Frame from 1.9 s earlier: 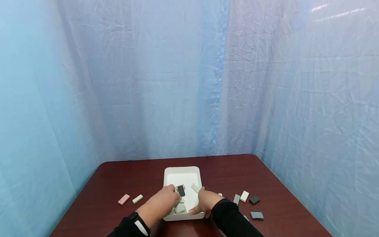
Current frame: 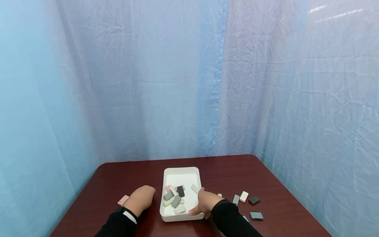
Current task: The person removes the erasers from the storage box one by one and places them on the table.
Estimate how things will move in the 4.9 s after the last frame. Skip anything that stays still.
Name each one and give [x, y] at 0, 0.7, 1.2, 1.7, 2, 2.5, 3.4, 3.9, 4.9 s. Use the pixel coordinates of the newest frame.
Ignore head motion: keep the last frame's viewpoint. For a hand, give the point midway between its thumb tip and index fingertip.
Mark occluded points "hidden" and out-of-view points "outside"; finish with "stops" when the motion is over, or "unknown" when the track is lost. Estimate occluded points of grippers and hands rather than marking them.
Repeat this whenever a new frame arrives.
gray-green eraser: [176, 201] [176, 201] [177, 203] [179, 206] [178, 206] [169, 196] [153, 179] [147, 183] [132, 191]
left hand: [153, 197] [175, 202] [179, 207] [181, 209] [180, 209] [183, 204] [157, 179] [139, 185] [167, 184]

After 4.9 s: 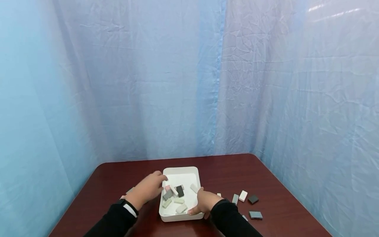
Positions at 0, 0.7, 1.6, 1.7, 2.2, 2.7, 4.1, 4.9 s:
off-white eraser: [181, 209] [181, 209] [181, 208] [181, 208] [178, 201] hidden hidden hidden
left hand: [166, 184] [186, 205] [184, 209] [184, 208] [181, 201] [168, 192] [151, 194] [177, 192]

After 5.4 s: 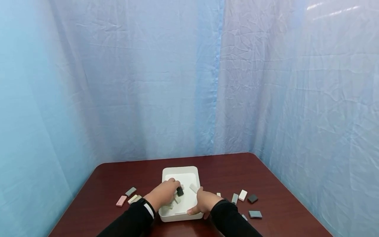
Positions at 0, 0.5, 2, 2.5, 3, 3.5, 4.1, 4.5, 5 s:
blue eraser: hidden hidden hidden hidden hidden hidden [181, 212] [161, 185] [138, 185]
left hand: [177, 192] [176, 199] [156, 206] [157, 205] [180, 209] [180, 215] [185, 212] [167, 186] [140, 184]

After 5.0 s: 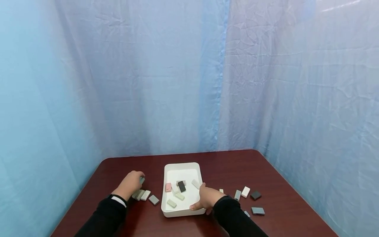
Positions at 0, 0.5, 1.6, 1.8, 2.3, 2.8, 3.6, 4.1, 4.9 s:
left hand: [144, 180] [145, 180] [183, 200] [185, 195] [180, 196] [180, 195] [160, 193] [127, 207] [142, 194]

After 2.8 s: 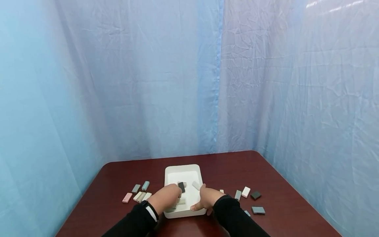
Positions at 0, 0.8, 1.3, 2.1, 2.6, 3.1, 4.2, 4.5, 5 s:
pale green eraser: [182, 201] [182, 201] [182, 201] [182, 201] [182, 201] [181, 204] [172, 184] hidden hidden
left hand: [182, 197] [161, 194] [129, 208] [143, 196] [183, 205] [185, 209] [175, 184] [162, 185] [162, 190]

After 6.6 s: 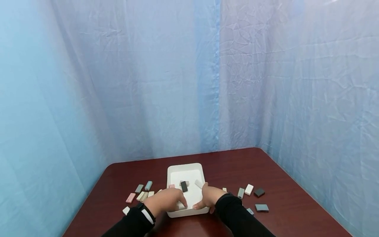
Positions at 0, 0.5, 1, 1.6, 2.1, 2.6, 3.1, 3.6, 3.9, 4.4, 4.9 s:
pale green eraser: hidden hidden [181, 202] [143, 172] [137, 179] [131, 186] [124, 194] stops
black eraser: [184, 186] [184, 186] [184, 186] [184, 186] [184, 186] [184, 186] [184, 186] [184, 191] [185, 194] [182, 195] hidden
left hand: [184, 207] [181, 206] [185, 204] [148, 174] [127, 188] [131, 185] [176, 186] [188, 192] [187, 196] [185, 196] [148, 188]

